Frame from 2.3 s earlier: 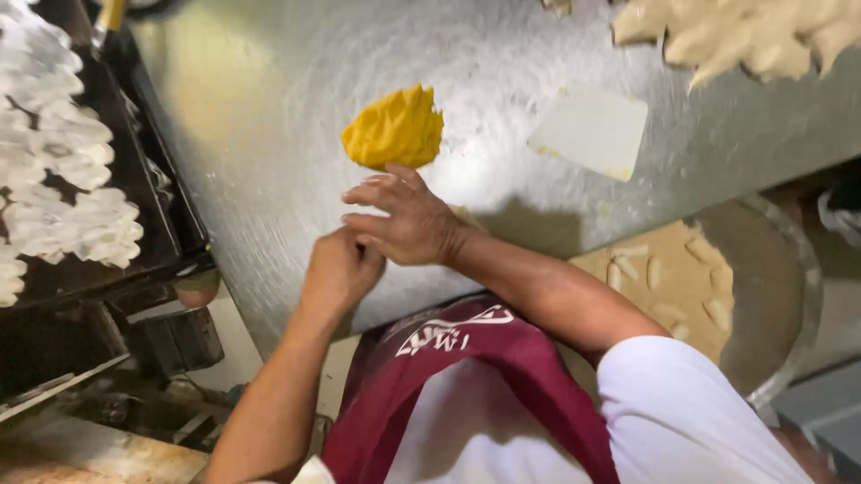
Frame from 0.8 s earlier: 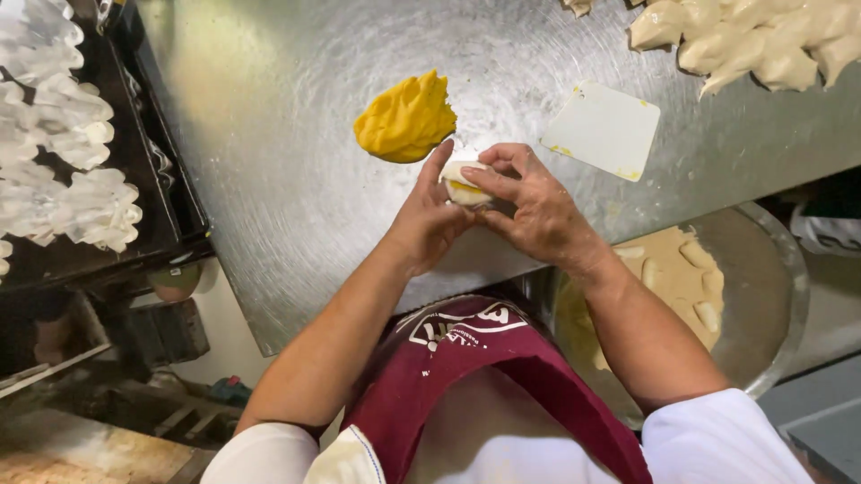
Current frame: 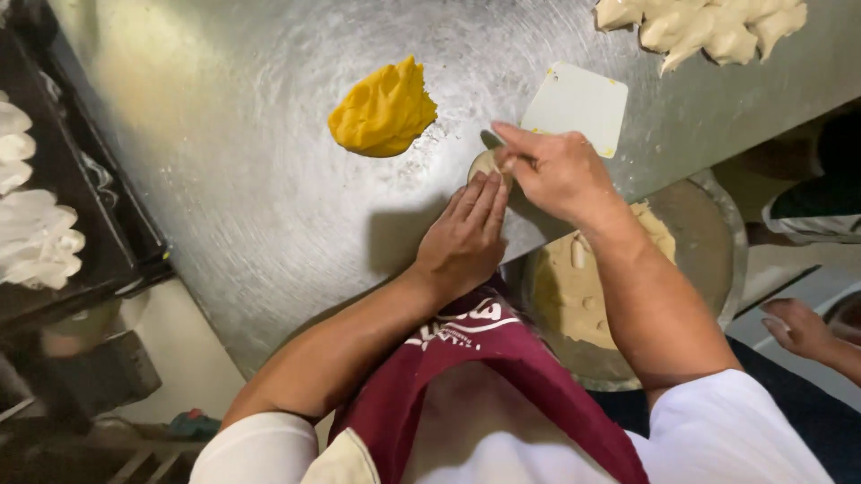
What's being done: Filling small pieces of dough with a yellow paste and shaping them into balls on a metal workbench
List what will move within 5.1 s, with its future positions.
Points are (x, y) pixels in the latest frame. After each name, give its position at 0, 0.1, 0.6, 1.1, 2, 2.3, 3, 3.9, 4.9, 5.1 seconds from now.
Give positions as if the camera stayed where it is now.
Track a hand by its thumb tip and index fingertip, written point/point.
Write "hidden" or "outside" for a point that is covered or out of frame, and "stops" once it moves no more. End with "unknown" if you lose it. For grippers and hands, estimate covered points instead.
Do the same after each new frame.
small dough piece: (486, 165) (471, 172) (472, 177) (504, 171) (478, 226) (466, 216) (471, 245) hidden hidden hidden
small dough piece: hidden hidden hidden hidden hidden hidden hidden (476, 183) (372, 217) (369, 189)
left hand: (503, 229)/(506, 189) (511, 241)/(502, 194) (481, 242)/(492, 203) (477, 252)/(478, 224) (469, 244)/(468, 218) (461, 248)/(466, 223) (408, 230)/(408, 214) (398, 222)/(398, 206) (369, 218)/(357, 190) (359, 182)/(359, 168)
right hand: (494, 151)/(484, 113) (462, 138)/(457, 101) (485, 192)/(480, 157) (493, 242)/(497, 213) (490, 232)/(482, 225) (484, 218)/(478, 213) (464, 256)/(465, 207) (464, 223)/(465, 207) (419, 63)/(406, 44) (457, 74)/(453, 35)

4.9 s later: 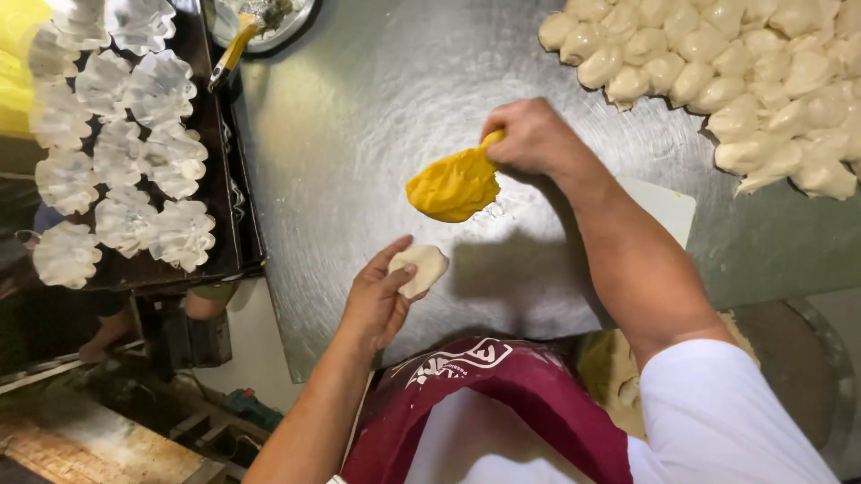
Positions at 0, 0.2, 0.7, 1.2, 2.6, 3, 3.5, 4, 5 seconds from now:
small dough piece: (420, 269) (422, 247) (479, 267) (540, 253) (523, 240) (525, 254) (531, 255) (540, 259) (481, 277)
left hand: (416, 270)/(414, 244) (413, 240)/(419, 227) (483, 270)/(483, 232) (539, 258)/(538, 241) (543, 303)/(546, 267) (521, 327)/(533, 286) (510, 341)/(517, 305) (522, 289)/(531, 269) (435, 318)/(439, 305)
right hand: (489, 151)/(481, 134) (510, 172)/(514, 141) (502, 264)/(500, 254) (551, 257)/(550, 249) (531, 222)/(533, 212) (513, 208)/(508, 196) (511, 331)/(523, 304) (538, 282)/(537, 273) (469, 260)/(508, 213)

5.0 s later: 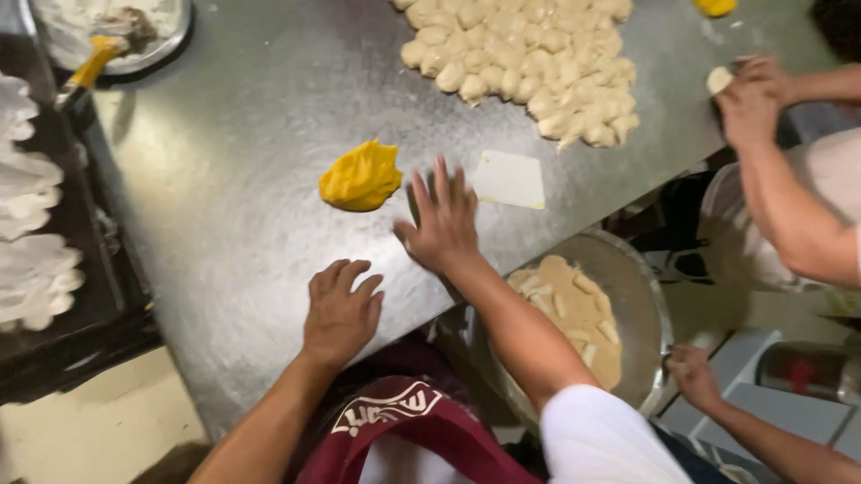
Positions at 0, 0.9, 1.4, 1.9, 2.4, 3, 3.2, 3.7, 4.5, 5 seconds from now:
small dough piece: hidden hidden (427, 237) (449, 254) (365, 243) (408, 229) (433, 212) (443, 204) (434, 211) (442, 213)
left hand: (378, 293)/(379, 278) (380, 274)/(379, 259) (380, 281)/(382, 266) (441, 258)/(434, 244) (362, 239)/(362, 236) (413, 236)/(405, 211) (436, 236)/(423, 190) (444, 244)/(444, 202) (431, 268)/(432, 234) (438, 222)/(440, 200)
right hand: (395, 232)/(417, 184) (541, 37)/(533, 26) (423, 243)/(427, 230) (410, 174)/(410, 148) (424, 168)/(421, 141) (421, 232)/(417, 216) (445, 219)/(440, 199) (448, 205)/(439, 175) (430, 258)/(434, 229) (447, 212)/(446, 204)

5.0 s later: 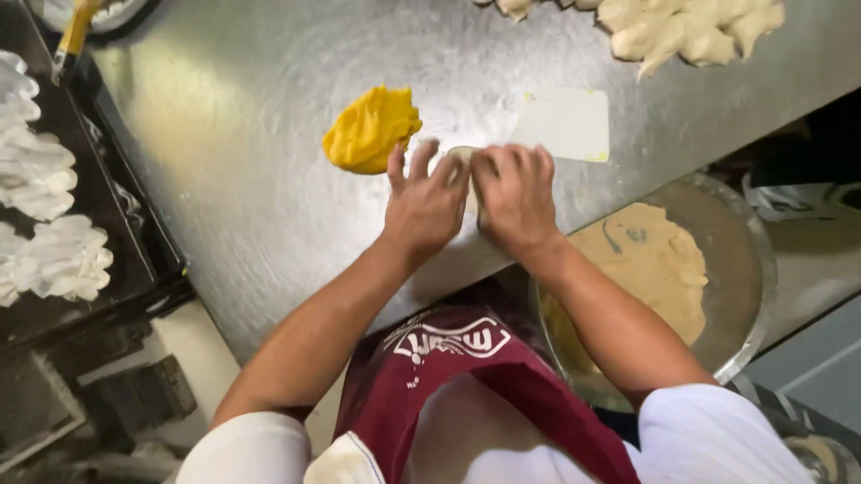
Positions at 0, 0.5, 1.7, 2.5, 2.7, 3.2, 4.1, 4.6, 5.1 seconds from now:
small dough piece: (468, 172) (459, 189) hidden hidden hidden hidden hidden hidden hidden
small dough piece: hidden hidden outside (430, 213) (420, 208) (395, 194) (477, 152) (445, 160) (464, 156)
left hand: (463, 183)/(466, 155) (451, 233)/(453, 204) (387, 235)/(382, 214) (435, 236)/(420, 224) (462, 226)/(456, 212) (378, 186)/(389, 178) (472, 157)/(468, 149) (484, 212)/(478, 168) (453, 228)/(453, 187)
right hand: (474, 170)/(474, 159) (463, 200)/(464, 204) (507, 7)/outside (405, 179)/(401, 146) (403, 137)/(400, 95) (425, 152)/(419, 121) (487, 155)/(481, 141) (433, 129)/(431, 82) (447, 211)/(457, 176)

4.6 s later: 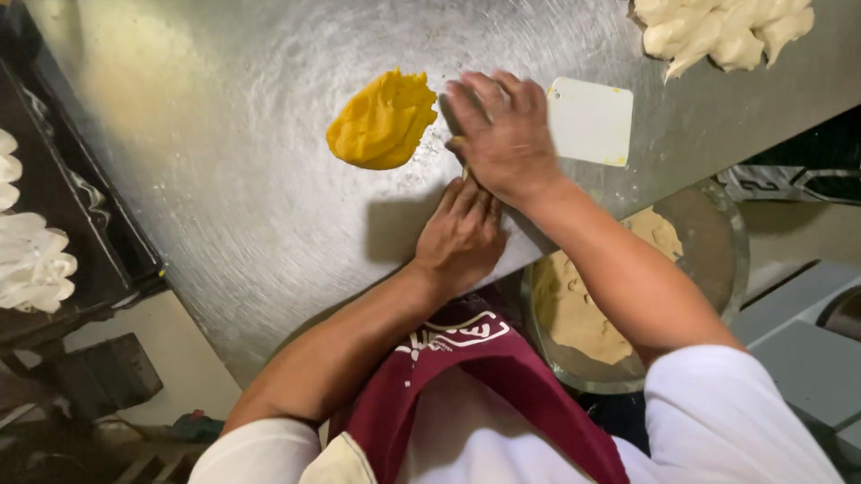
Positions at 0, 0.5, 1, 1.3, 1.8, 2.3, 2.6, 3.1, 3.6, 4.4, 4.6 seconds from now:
small dough piece: (467, 172) (490, 171) (493, 181) (486, 186) (504, 228) (521, 267) hidden hidden hidden hidden hidden
small dough piece: hidden hidden hidden hidden hidden outside outside (486, 230) (490, 221) (440, 196) (461, 213)
left hand: (504, 229)/(501, 182) (472, 245)/(475, 203) (485, 182)/(493, 159) (479, 229)/(485, 197) (386, 291)/(392, 279) (372, 298)/(370, 281) (384, 274)/(381, 255) (378, 278)/(375, 264) (480, 236)/(462, 222) (440, 195)/(441, 177) (473, 221)/(467, 185)
right hand: (455, 136)/(459, 87) (468, 230)/(479, 190) (503, 175)/(502, 161) (497, 214)/(491, 210) (423, 242)/(454, 189) (511, 282)/(511, 247) (553, 61)/(562, 34) (494, 230)/(496, 222) (479, 109)/(463, 80) (459, 214)/(435, 150) (483, 204)/(476, 191)

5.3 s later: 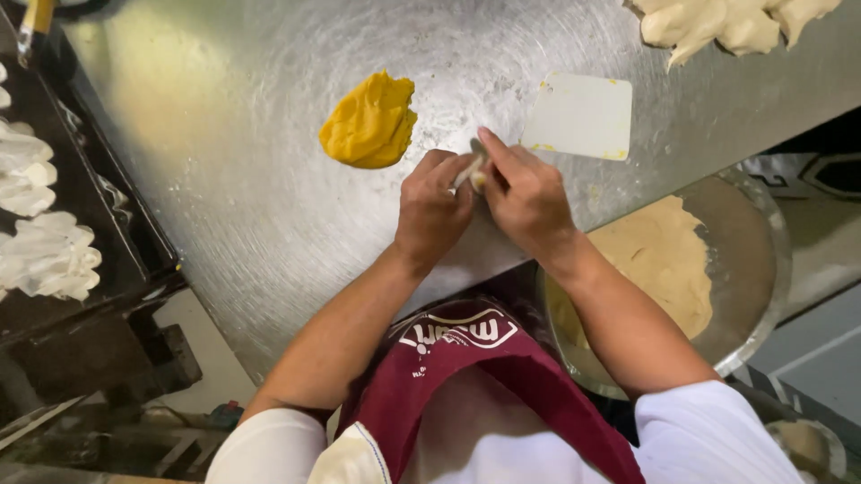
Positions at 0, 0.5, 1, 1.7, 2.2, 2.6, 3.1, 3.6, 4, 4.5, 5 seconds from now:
small dough piece: (472, 171) (468, 167) (486, 149) (479, 164) (473, 209) (469, 242) hidden hidden hidden hidden hidden
small dough piece: hidden hidden hidden hidden hidden hidden outside (477, 152) (381, 216) (387, 226) (382, 185)
left hand: (469, 186)/(473, 159) (486, 242)/(478, 194) (456, 247)/(462, 208) (460, 218)/(468, 186) (392, 268)/(399, 256) (400, 272)/(401, 252) (397, 242)/(395, 221) (379, 250)/(379, 230) (403, 227)/(391, 218) (385, 235)/(385, 218) (380, 177)/(393, 159)
right hand: (486, 172)/(478, 128) (431, 107)/(423, 66) (466, 253)/(477, 218) (476, 207)/(469, 195) (409, 227)/(438, 175) (472, 247)/(474, 217) outside (495, 154)/(491, 137) (370, 188)/(375, 136) (395, 97)/(371, 77) (401, 190)/(378, 152)

